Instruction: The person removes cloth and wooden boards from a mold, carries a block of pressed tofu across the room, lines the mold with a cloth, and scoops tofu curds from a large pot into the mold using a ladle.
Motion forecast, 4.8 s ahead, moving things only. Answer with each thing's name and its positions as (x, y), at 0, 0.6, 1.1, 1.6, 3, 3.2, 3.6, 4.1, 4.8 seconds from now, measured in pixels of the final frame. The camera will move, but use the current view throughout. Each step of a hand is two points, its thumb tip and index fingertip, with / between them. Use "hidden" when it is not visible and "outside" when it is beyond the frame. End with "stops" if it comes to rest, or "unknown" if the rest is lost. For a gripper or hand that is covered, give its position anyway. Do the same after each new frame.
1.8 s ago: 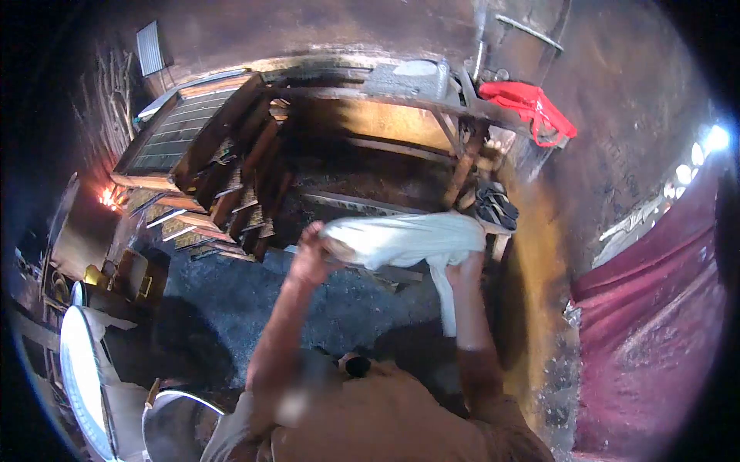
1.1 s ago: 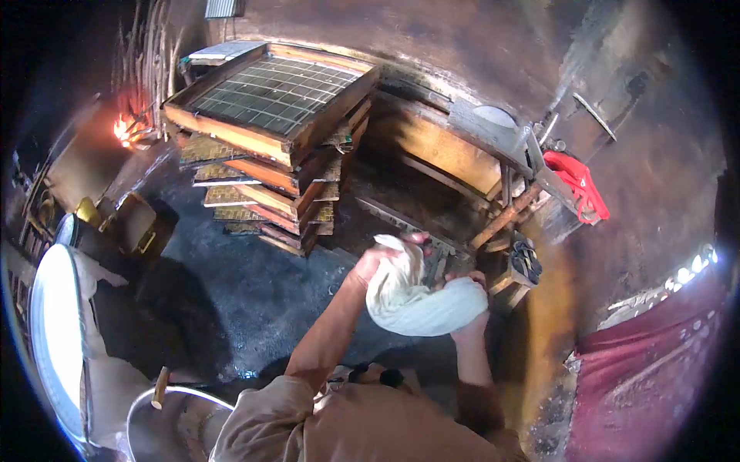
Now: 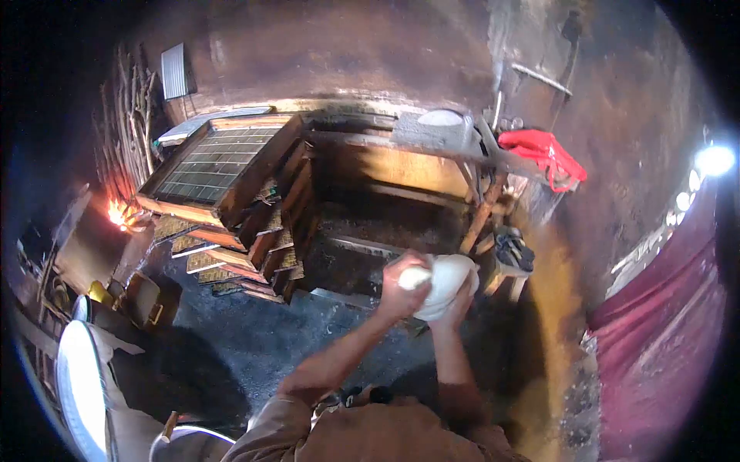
white cloth: (442, 285) (493, 340) (448, 319) (222, 135) (353, 286) stops
square wooden mold with grid bottom: (220, 164) (220, 164) (220, 164) (220, 164) (309, 244) (313, 260) (345, 272) (353, 279) (354, 284)
left hand: (429, 282)/(425, 271) (495, 369)/(508, 366) (434, 284)/(427, 282) (161, 253)/(163, 248) (219, 220)/(220, 225) (239, 214)/(239, 219) (271, 258)/(272, 259) (285, 290)/(284, 290) (287, 298)/(276, 294)
right hand: (461, 279)/(455, 265) (485, 305)/(482, 311) (459, 297)/(446, 293) (245, 158)/(256, 142) (398, 294)/(398, 294) (397, 309)/(399, 306) (415, 299)/(420, 299) (407, 312)/(415, 311) (380, 275)/(392, 266)

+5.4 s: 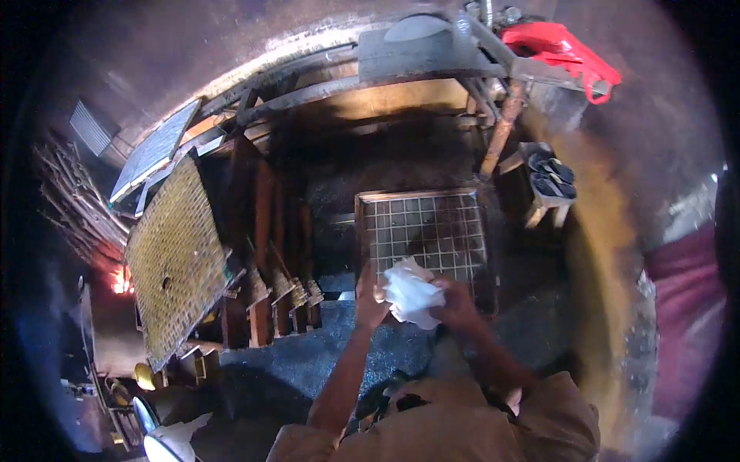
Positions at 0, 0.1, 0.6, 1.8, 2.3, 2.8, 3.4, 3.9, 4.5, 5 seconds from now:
white cloth: (412, 293) (426, 318) (467, 427) (538, 437) (565, 444) (575, 418) (507, 460) outside (482, 451) (466, 453)
left hand: (391, 294)/(380, 272) (407, 317)/(402, 290) (405, 421)/(405, 406) (488, 448)/(491, 424) outside/(485, 457) (401, 415)/(401, 400) outside outside (260, 440)/(254, 414) (217, 399)/(215, 387)
right hand: (429, 311)/(431, 285) (447, 345)/(458, 316) outside (607, 447)/(611, 437) unknown

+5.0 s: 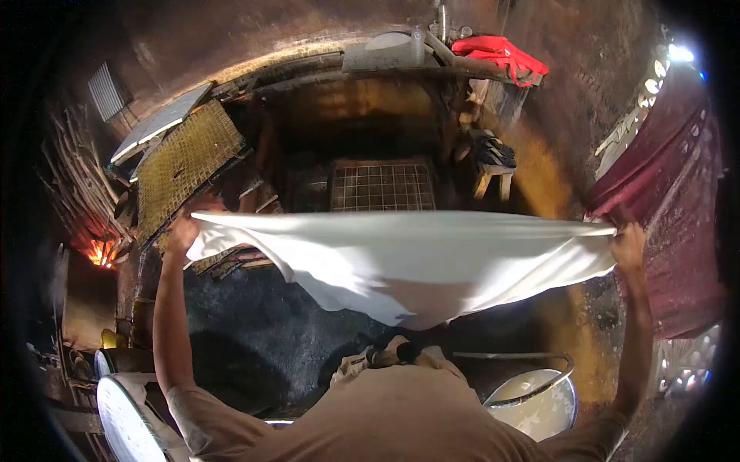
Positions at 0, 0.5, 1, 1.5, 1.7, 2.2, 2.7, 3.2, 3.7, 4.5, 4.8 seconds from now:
white cloth: (407, 261) (392, 258) (376, 174) (384, 89) (388, 57) (385, 116) (386, 213) (383, 216) (382, 229) (382, 219) (383, 219)
left hand: (204, 219)/(206, 213) (200, 229)/(200, 220) (176, 90)/(206, 99) (215, 2)/(226, 5) outside (249, 89)/(253, 89) (274, 261)/(277, 253) (279, 270)/(281, 266) (293, 290)/(292, 284) (349, 261)/(349, 265) (352, 252)/(353, 257)
right hand: (611, 226)/(610, 217) (613, 240)/(620, 232) (630, 82)/(618, 77) outside outside (541, 89)/(538, 87) (526, 242)/(524, 243) (511, 266)/(508, 259) (499, 302)/(499, 299) (426, 249)/(430, 251) (426, 249)/(427, 252)

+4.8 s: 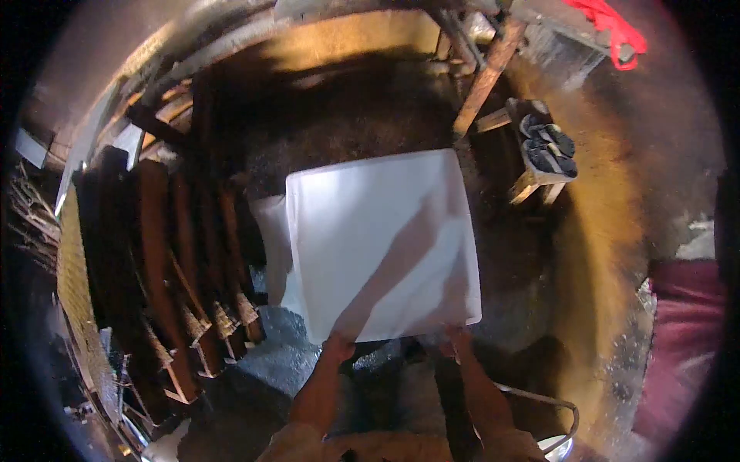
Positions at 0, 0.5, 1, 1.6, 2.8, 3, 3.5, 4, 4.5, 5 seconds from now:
left hand: (341, 332)/(344, 330) (337, 360)/(340, 358) (311, 359)/(313, 353) (401, 455)/(403, 446) outside outside outside outside stops
right hand: (446, 332)/(447, 328) (382, 411)/(387, 404) outside outside outside outside outside outside outside outside

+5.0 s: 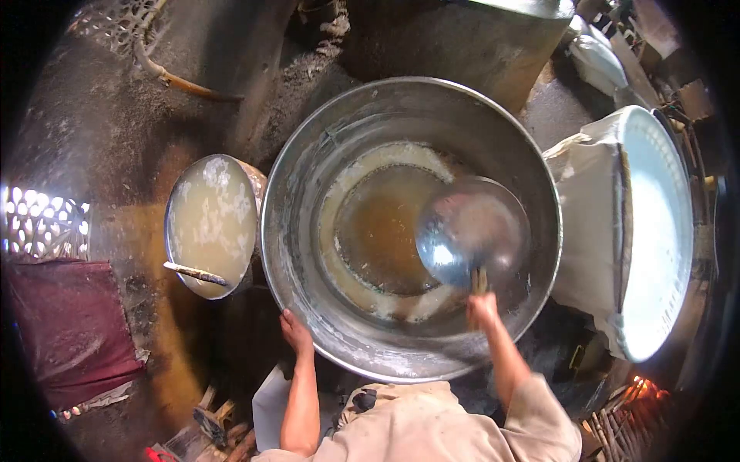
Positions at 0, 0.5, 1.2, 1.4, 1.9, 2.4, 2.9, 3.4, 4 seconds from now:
metal ladle with wooden handle: (473, 234) (416, 217) (421, 256) (497, 314) (487, 257) (417, 207) (393, 244) (524, 341) (457, 201)
right hand: (470, 298)/(472, 304) (447, 241)/(451, 237) (413, 325)/(415, 327) (446, 375)/(451, 379) (466, 327)/(469, 324) (456, 228)/(461, 221) (400, 295)/(402, 294) (457, 394)/(460, 395) (476, 257)/(482, 254)

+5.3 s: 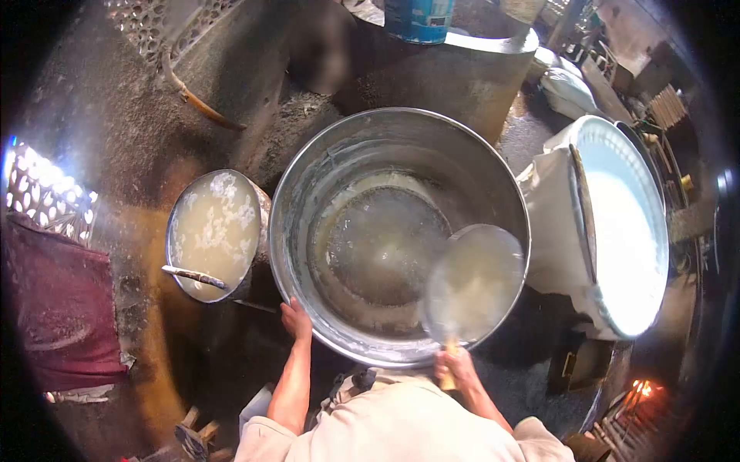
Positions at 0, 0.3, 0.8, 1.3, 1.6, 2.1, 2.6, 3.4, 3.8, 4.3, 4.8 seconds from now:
metal ladle with wooden handle: (474, 285) (525, 342) (427, 204) (392, 251) (377, 250) (498, 306) (456, 236) (379, 254) (404, 240) (535, 315) (419, 199)
right hand: (439, 355)/(443, 356) (464, 384)/(467, 385) (454, 232)/(460, 227) (416, 279)/(419, 280) (380, 298)/(382, 299) (450, 370)/(455, 370) (454, 294)/(457, 296) (394, 294)/(398, 296) (396, 308)/(402, 308) (475, 354)/(479, 354) (449, 226)/(455, 215)

